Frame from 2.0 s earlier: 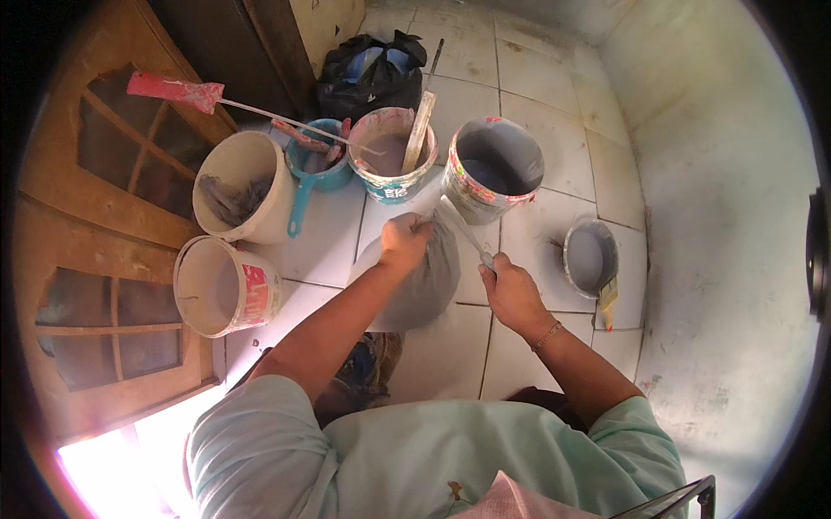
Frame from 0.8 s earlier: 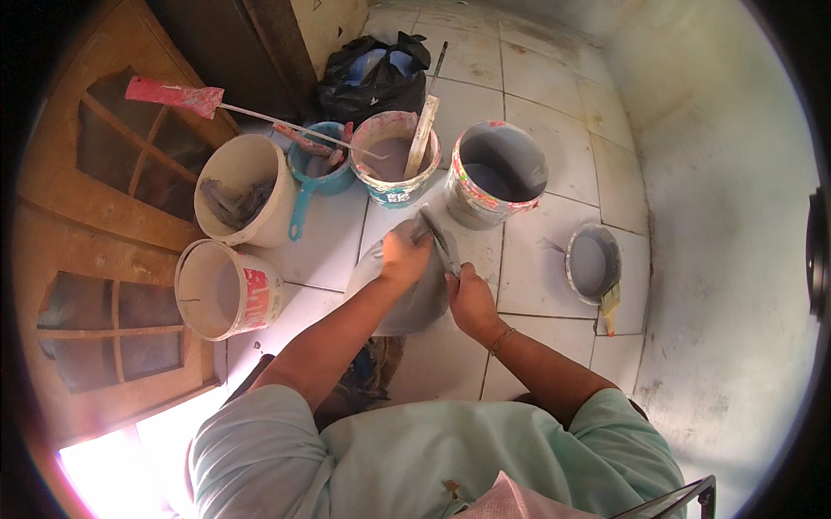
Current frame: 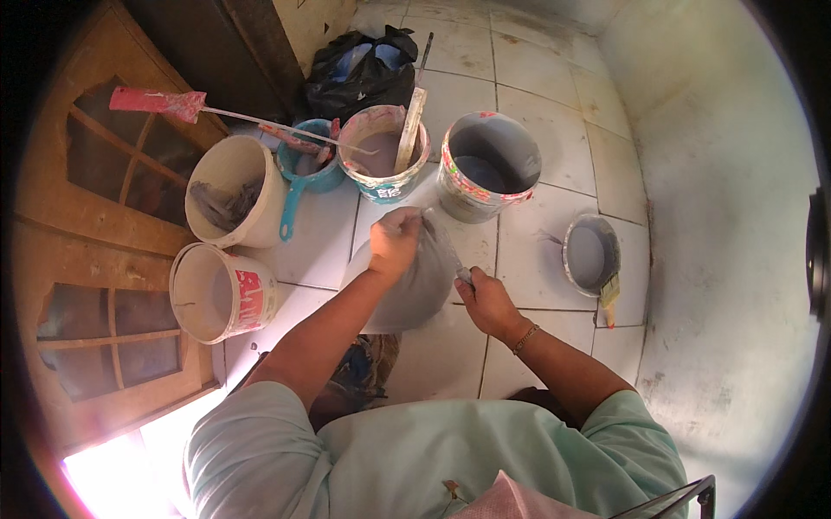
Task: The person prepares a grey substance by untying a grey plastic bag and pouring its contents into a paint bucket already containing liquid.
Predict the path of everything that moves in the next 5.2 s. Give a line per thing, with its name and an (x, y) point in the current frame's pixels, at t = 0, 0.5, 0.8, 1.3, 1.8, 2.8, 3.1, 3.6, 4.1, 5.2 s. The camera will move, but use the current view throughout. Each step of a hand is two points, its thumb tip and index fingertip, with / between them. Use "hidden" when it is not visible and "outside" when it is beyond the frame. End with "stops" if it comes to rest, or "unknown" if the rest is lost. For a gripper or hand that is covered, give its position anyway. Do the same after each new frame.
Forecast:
paint-stained knife: (451, 256) (436, 248) (447, 249) (453, 255) (449, 256) (438, 246) (436, 241) (434, 236) (428, 243) (403, 164)
left hand: (417, 220)/(416, 215) (412, 221)/(409, 215) (410, 217)/(407, 208) (414, 216)/(413, 208) (414, 223)/(417, 213) (416, 225)/(408, 208) (415, 231)/(410, 229) (412, 233)/(408, 230) (408, 229)/(403, 225) (416, 218)/(415, 218)
right hand: (460, 282)/(472, 285) (439, 276)/(453, 284) (456, 271)/(469, 280) (467, 283)/(481, 288) (455, 283)/(469, 289) (436, 276)/(447, 288) (438, 274)/(452, 283) (441, 264)/(459, 273) (431, 259)/(443, 279) (420, 183)/(431, 168)

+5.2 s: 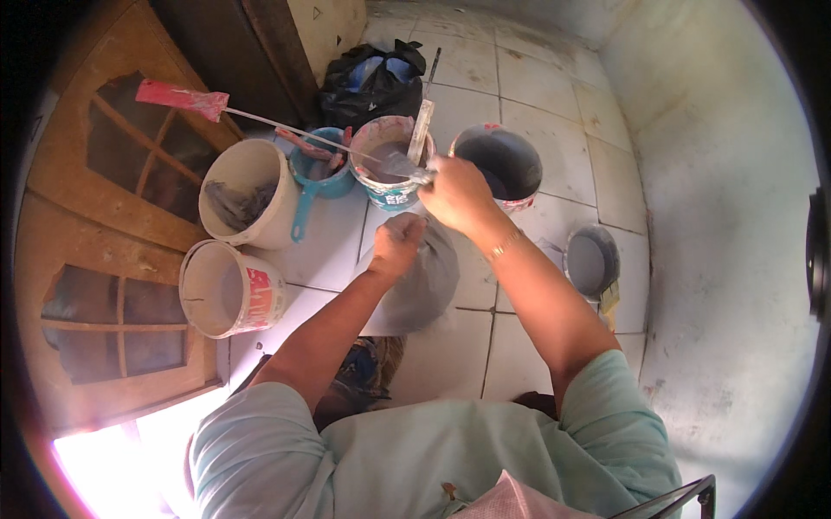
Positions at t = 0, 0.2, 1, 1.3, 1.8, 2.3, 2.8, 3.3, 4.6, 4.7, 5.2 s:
paint-stained knife: (410, 173) (416, 159) (416, 150) stops
left hand: (422, 223)/(420, 224) (418, 222)/(416, 222) (427, 234)/(423, 231) (426, 233)/(425, 235) (432, 251)/(433, 255) (439, 262)/(431, 253) (439, 254)/(435, 249) (437, 247)/(433, 245) (432, 244)/(431, 248) (431, 241)/(431, 245) (428, 235)/(426, 234)
right hand: (427, 189)/(437, 176) (425, 164)/(438, 145) (435, 234)/(436, 227) (438, 233)/(441, 227) (447, 252)/(445, 256) (450, 252)/(452, 255) (453, 254)/(453, 257) (444, 251)/(450, 244) (448, 245)/(456, 235) (448, 250)/(453, 238) (435, 260)/(438, 242)

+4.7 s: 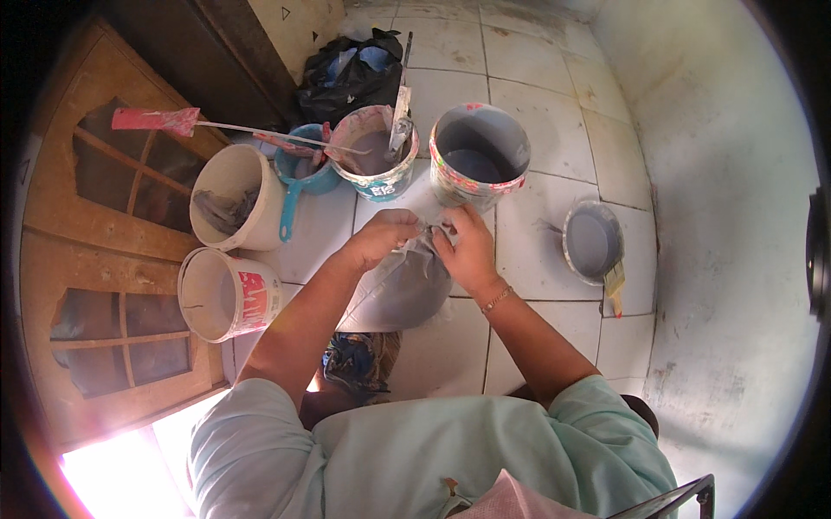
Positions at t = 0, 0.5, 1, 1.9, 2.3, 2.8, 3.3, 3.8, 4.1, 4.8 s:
grey-filled plastic bag: (403, 283) (400, 282) (399, 284) (395, 284) (395, 282) (394, 283) (394, 279) (392, 279) (394, 279) (386, 278)
left hand: (420, 231)/(421, 234) (417, 224)/(416, 222) (429, 228)/(423, 233) (405, 254)/(402, 249) (405, 251)/(397, 240) (408, 233)/(404, 221) (408, 226)/(410, 222) (411, 228)/(414, 221) (398, 225)/(402, 220) (404, 217)/(398, 211)
right hand: (437, 238)/(442, 226) (425, 250)/(426, 231) (424, 253)/(426, 242) (410, 275)/(414, 257) (407, 269)/(413, 254) (414, 265)/(419, 248) (423, 268)/(427, 219) (419, 270)/(448, 215) (435, 272)/(452, 229) (397, 295)/(428, 243)

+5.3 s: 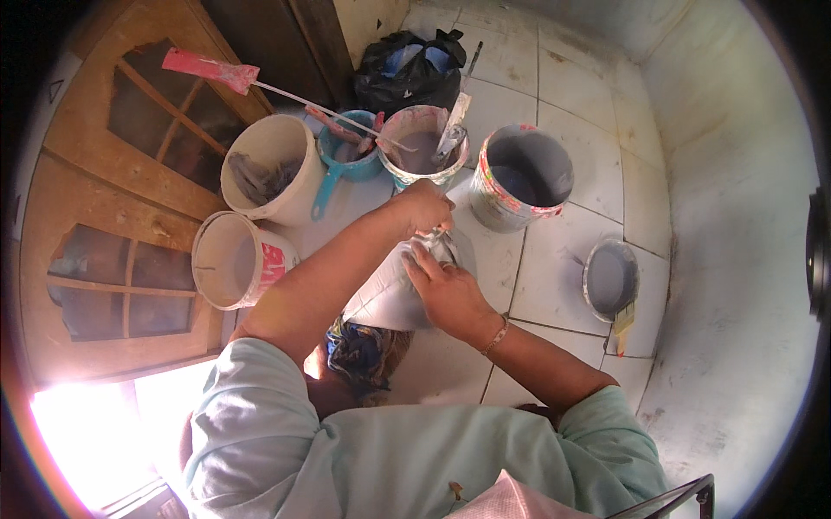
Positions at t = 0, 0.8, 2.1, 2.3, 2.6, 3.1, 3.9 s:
grey-filled plastic bag: (409, 282) (414, 280) (428, 284) stops
left hand: (449, 227)/(447, 215) (445, 233)/(437, 220) (435, 267)/(427, 260) (432, 264)/(427, 257) (439, 259)/(430, 251) (438, 257)/(433, 254) (429, 251)/(425, 252)
right hand: (432, 295)/(413, 262) (458, 250)/(446, 229) (467, 235)/(458, 233) (468, 233)/(460, 230) (467, 234)/(458, 232) (471, 230)/(464, 226) (475, 258)/(458, 261)

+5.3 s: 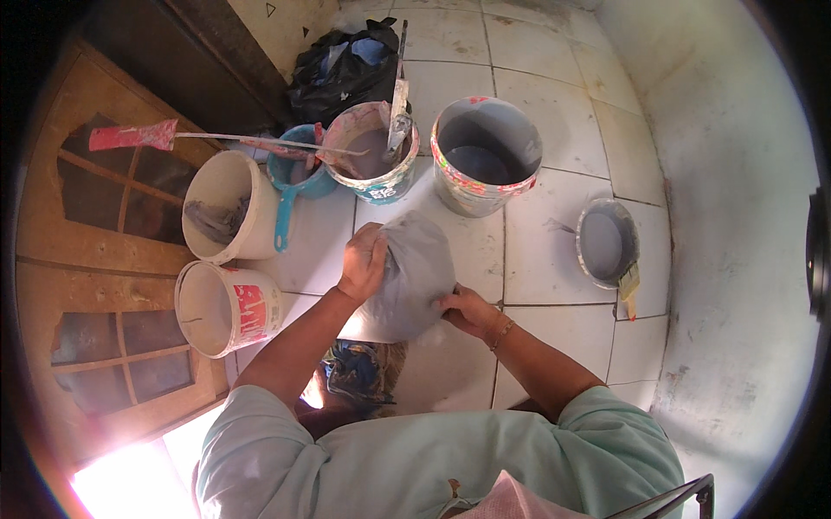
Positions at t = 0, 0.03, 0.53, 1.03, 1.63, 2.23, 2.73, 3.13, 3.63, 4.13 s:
grey-filled plastic bag: (406, 279) (406, 279) (405, 282) (409, 287) (521, 315) (635, 274) (634, 270) (609, 246) (592, 234) (597, 224)
left hand: (383, 237)/(385, 235) (383, 237)/(386, 236) (389, 234)/(391, 235) (392, 229)/(393, 236) (481, 229)/(486, 250) (602, 164)/(605, 172) (611, 170)/(650, 191) (570, 144)/(638, 157) (554, 152)/(609, 148) (539, 146)/(592, 130)
right hand: (438, 296)/(426, 280) (436, 302)/(425, 284) (412, 326)/(416, 300) (417, 328)/(416, 319) (547, 371)/(539, 359) (688, 295)/(691, 302) (691, 228)/(697, 230) (632, 192)/(655, 167) (594, 165)/(606, 153) (576, 140)/(586, 135)

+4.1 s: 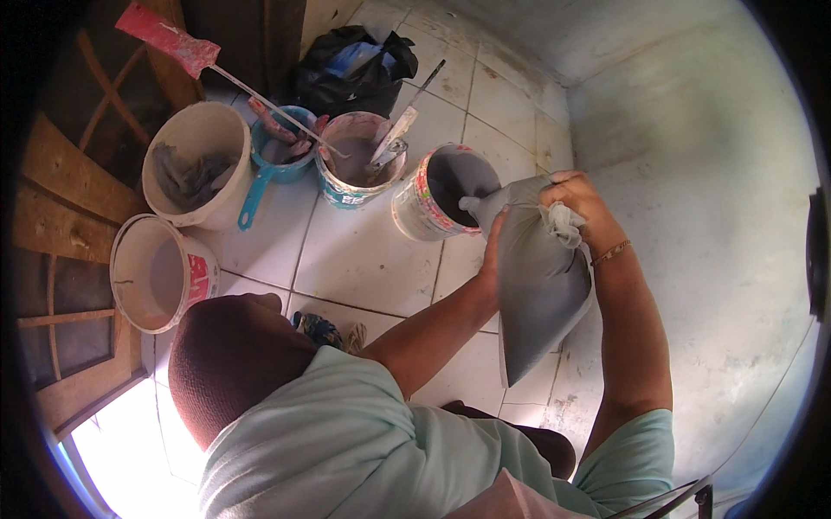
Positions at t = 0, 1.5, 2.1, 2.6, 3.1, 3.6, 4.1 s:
left hand: (511, 206)/(554, 208) (503, 200)/(543, 199) (504, 203)/(541, 201) (504, 203)/(539, 205) (502, 193)/(543, 198) (506, 207)/(540, 209) (503, 211)/(535, 215)

